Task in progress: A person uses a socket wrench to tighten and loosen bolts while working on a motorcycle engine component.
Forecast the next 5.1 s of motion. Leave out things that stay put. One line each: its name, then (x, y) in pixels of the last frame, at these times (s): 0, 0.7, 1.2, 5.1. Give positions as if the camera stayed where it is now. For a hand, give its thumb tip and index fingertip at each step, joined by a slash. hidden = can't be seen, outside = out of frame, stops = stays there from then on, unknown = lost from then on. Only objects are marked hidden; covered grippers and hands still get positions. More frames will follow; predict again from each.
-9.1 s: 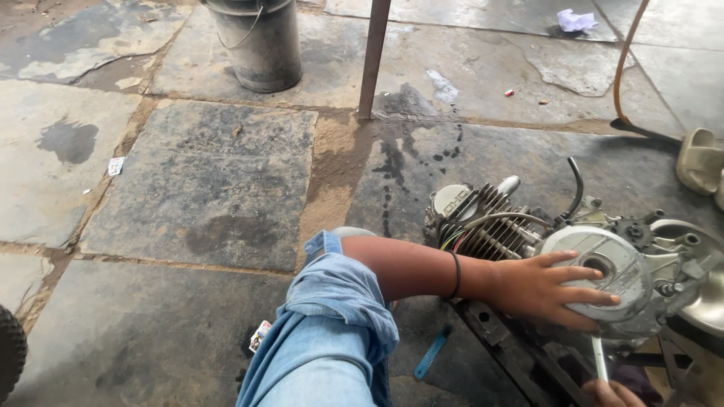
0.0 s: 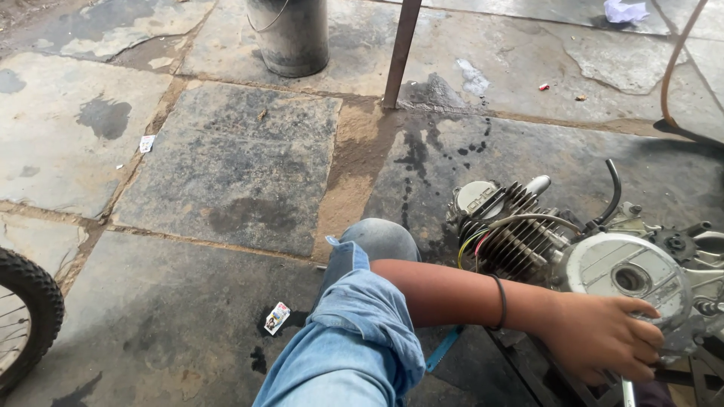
silver ring spanner: (629, 395) (630, 399) outside hidden
left hand: (602, 379)/(636, 376) (613, 391)/(632, 375) (572, 362)/(580, 357) outside
right hand: (693, 381)/(684, 363) (639, 396)/(638, 377) outside outside

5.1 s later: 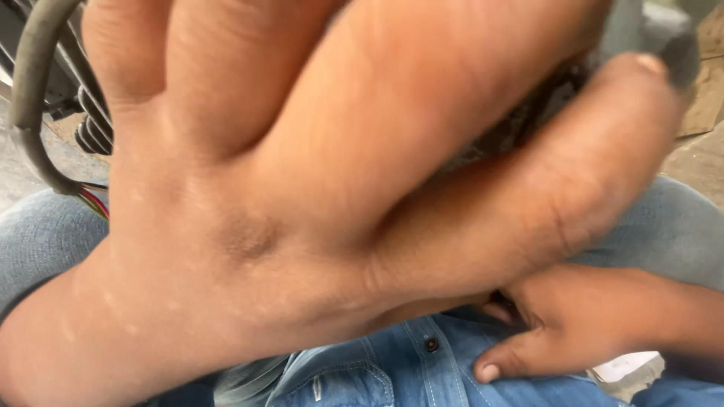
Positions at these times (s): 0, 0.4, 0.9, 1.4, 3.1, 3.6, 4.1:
silver ring spanner: hidden (516, 254) (562, 218) (676, 218) (563, 217) (546, 222) (703, 182)
left hand: (491, 168)/(642, 78) (403, 239)/(485, 90) (409, 300)/(447, 148) (429, 328)/(426, 219) unknown
right hand: (480, 373)/(460, 311) (520, 318)/(501, 267) (595, 244)/(599, 206) (664, 253)/(687, 232) (605, 262)/(578, 239) (605, 256)/(548, 229) (637, 206)/(600, 187)

